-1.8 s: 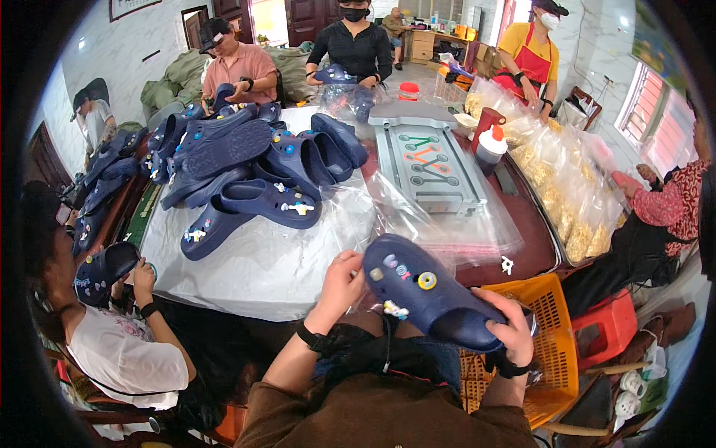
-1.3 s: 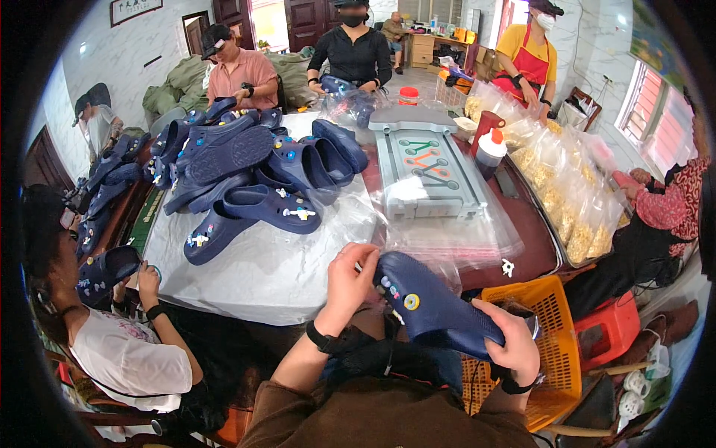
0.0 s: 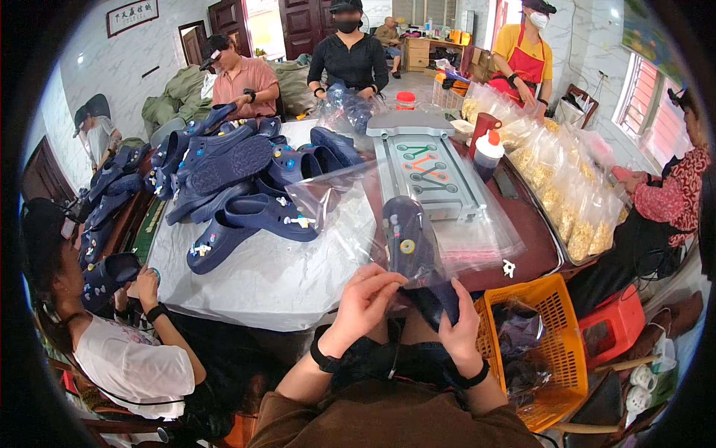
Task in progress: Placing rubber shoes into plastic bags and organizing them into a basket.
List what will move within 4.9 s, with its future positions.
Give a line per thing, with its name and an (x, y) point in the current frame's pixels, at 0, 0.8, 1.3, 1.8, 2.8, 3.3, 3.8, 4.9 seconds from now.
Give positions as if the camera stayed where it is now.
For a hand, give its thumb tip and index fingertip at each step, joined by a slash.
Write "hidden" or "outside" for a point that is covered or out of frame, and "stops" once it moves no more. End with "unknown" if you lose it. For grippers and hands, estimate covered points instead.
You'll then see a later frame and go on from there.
navy rubber clog with charms: (416, 255) (362, 243) (335, 257) (302, 250) (339, 233) (340, 231) (328, 244) (328, 244)
navy rubber clog with white figure charms: (272, 217) (272, 217) (272, 217) (272, 217) (272, 217) (272, 217) (272, 217) (333, 225)
clear plastic bag: (367, 222) (339, 228) (330, 249) (326, 252) (362, 248) (363, 242) (354, 243) (370, 257)
left hand: (393, 285)/(400, 278) (387, 304)/(393, 294) (400, 329)/(407, 308) (343, 307)/(321, 286) (357, 276)/(329, 246) (355, 276)/(327, 246) (324, 304)/(321, 291) (304, 219)/(315, 210)
right hand: (445, 313)/(453, 280) (398, 300)/(398, 267) (370, 304)/(365, 274) (384, 281)/(384, 283) (413, 269)/(416, 251) (411, 258)/(419, 238) (376, 299)/(379, 276) (381, 301)/(389, 269)

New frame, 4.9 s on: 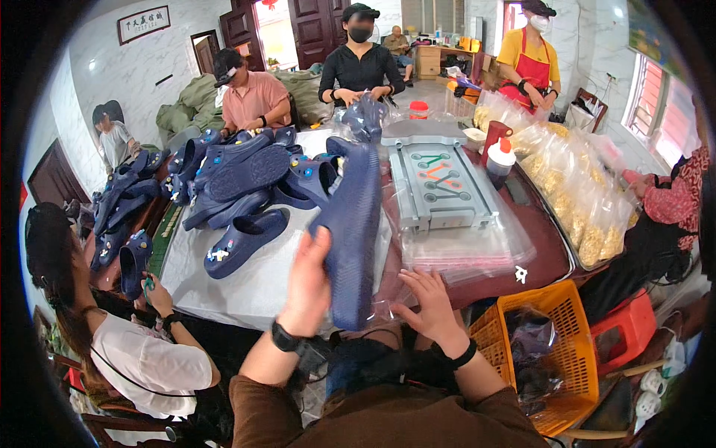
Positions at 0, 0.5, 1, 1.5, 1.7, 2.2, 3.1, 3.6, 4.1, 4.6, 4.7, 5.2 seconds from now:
navy rubber clog with charms: (347, 250) (347, 250) (347, 250) (352, 228) (355, 225) (352, 233) (334, 235) (356, 230) stops
navy rubber clog with white figure charms: (350, 233) (419, 254) (447, 272) (447, 308) (448, 313) (423, 295) (444, 291) (514, 259) (462, 253) (459, 253) (462, 251) (474, 330)
clear plastic bag: (386, 263) (361, 247) (361, 247) (365, 238) (369, 234) (371, 234) (366, 240) (382, 243) (393, 243) (392, 246) (390, 242) (378, 237)
left hand: (323, 226)/(333, 218) (410, 257)/(417, 251) (348, 305)/(323, 265) (366, 268)/(368, 247) (384, 265)/(385, 237) (402, 265)/(408, 238) (382, 260)/(386, 235) (385, 259)/(390, 236) (394, 266)/(397, 247) (388, 262)/(391, 242) (387, 262)/(391, 243) (391, 259)/(395, 238)
right hand: (395, 306)/(404, 276) (418, 326)/(457, 275) (509, 321)/(504, 280) (504, 346)/(495, 303) (486, 351)/(483, 307) (442, 331)/(451, 293) (503, 310)/(496, 279) (525, 283)/(511, 277) (492, 284)/(507, 270) (475, 308)/(486, 287) (483, 302)/(496, 289) (560, 335)/(551, 311)

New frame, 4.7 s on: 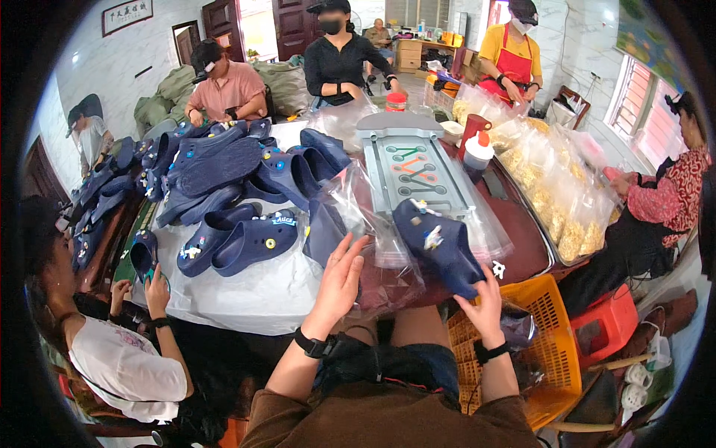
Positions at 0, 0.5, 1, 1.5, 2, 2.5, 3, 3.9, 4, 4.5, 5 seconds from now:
navy rubber clog with charms: (324, 230) (326, 228) (322, 227) (320, 227) (319, 226) (330, 235) (325, 239) (327, 234) (329, 235) (321, 245) (314, 240)
navy rubber clog with white figure charms: (439, 246) (452, 328) (436, 290) (403, 290) (391, 281) (381, 258) (362, 235) (357, 235) (359, 235) (351, 238) (345, 239)
clear plastic bag: (362, 237) (349, 231) (346, 232) (343, 227) (341, 222) (355, 229) (349, 233) (349, 241) (351, 241) (340, 254) (337, 248)
left hand: (360, 258)/(364, 238) (364, 255)/(368, 233) (359, 255)/(363, 232) (366, 254)/(370, 227) (367, 250)/(372, 225) (380, 270)/(393, 243) (383, 284)/(398, 259) (371, 308)/(373, 283) (370, 306)/(372, 281) (342, 278)/(327, 270) (347, 311)/(343, 273)
right hand: (460, 298)/(473, 285) (542, 333)/(532, 308) (479, 339)/(493, 322) (405, 333)/(424, 318) (385, 339)/(405, 324) (383, 310)/(396, 294) (365, 296)/(374, 274) (407, 288)/(419, 267) (403, 292)/(411, 271) (371, 328)/(367, 296) (396, 300)/(399, 277)

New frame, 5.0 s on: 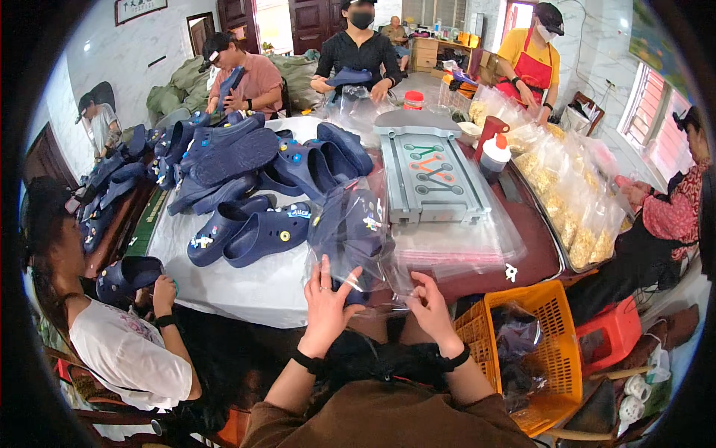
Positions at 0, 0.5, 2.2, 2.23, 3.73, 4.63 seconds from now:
navy rubber clog with charms: (330, 235) (346, 237) (355, 263) (354, 264) (576, 336) hidden
navy rubber clog with white figure charms: (361, 235) (380, 243) (392, 265) (391, 266) (587, 336) hidden
clear plastic bag: (352, 244) (363, 243) (374, 264) (374, 265) (581, 335) (516, 350)
left hand: (359, 307)/(358, 269) (381, 304)/(363, 261) (349, 333)/(350, 297) (349, 332)/(346, 295) (342, 307)/(340, 294) (308, 279)/(309, 269)
right hand: (409, 298)/(413, 276) (395, 303)/(397, 280) (387, 321)/(414, 281) (388, 323)/(413, 282) (585, 335)/(605, 334) (439, 275)/(439, 272)

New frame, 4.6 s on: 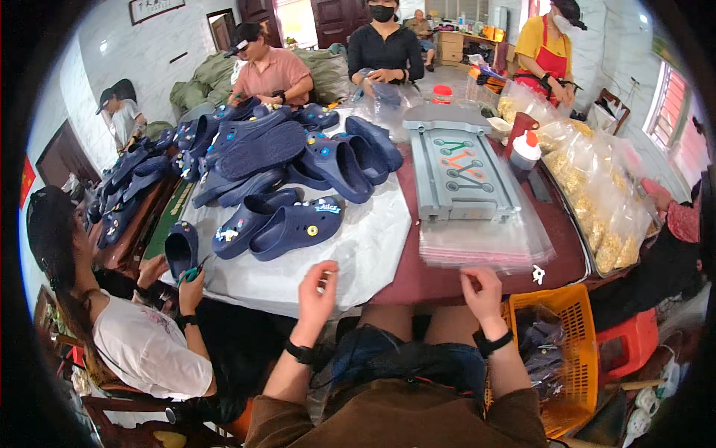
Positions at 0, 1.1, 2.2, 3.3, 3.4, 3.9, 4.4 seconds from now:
clear plastic bag: (483, 237) (483, 242) (409, 228) (389, 240) (387, 241) (377, 239) (375, 242)
left hand: (334, 275)/(335, 266) (448, 292)/(456, 257) (357, 267)/(358, 266) (383, 300)/(382, 283) (382, 295)/(380, 285) (369, 265)/(363, 251) (289, 246)/(273, 236)
right hand: (467, 275)/(466, 272) (514, 227)/(517, 230) (469, 282)/(478, 274) (446, 273)/(459, 253) (444, 275)/(450, 258) (397, 308)/(407, 268) (392, 300)/(422, 251)

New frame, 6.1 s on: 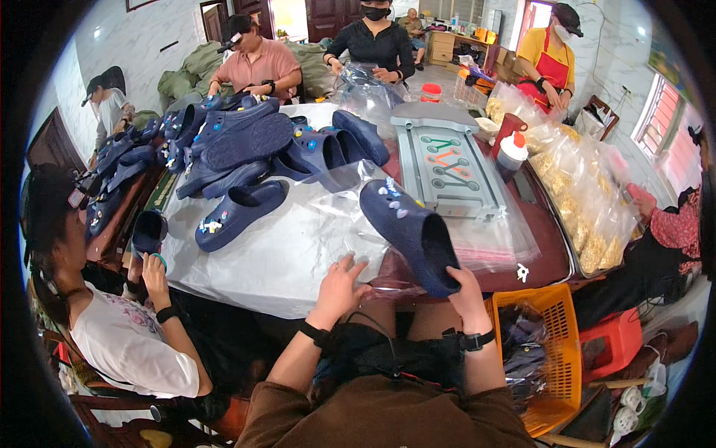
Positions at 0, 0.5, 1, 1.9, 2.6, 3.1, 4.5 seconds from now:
clear plastic bag: (358, 230) (354, 225) (367, 215) (344, 221) (366, 213) (383, 231) (358, 229)
navy rubber clog with Alice charm: (409, 235) (427, 298) (428, 290) (416, 289) (412, 259) (383, 241) (341, 235)
left hand: (369, 287)/(365, 262) (367, 275)/(367, 266) (366, 258)/(371, 244) (371, 259)/(377, 239) (394, 273)/(403, 249) (411, 302)/(430, 281) (360, 296)/(337, 265)
right hand: (449, 273)/(445, 264) (489, 302)/(472, 282) (475, 312)/(471, 287) (456, 310)/(456, 284) (442, 297)/(455, 273) (409, 290)/(431, 264) (406, 285)/(407, 272)

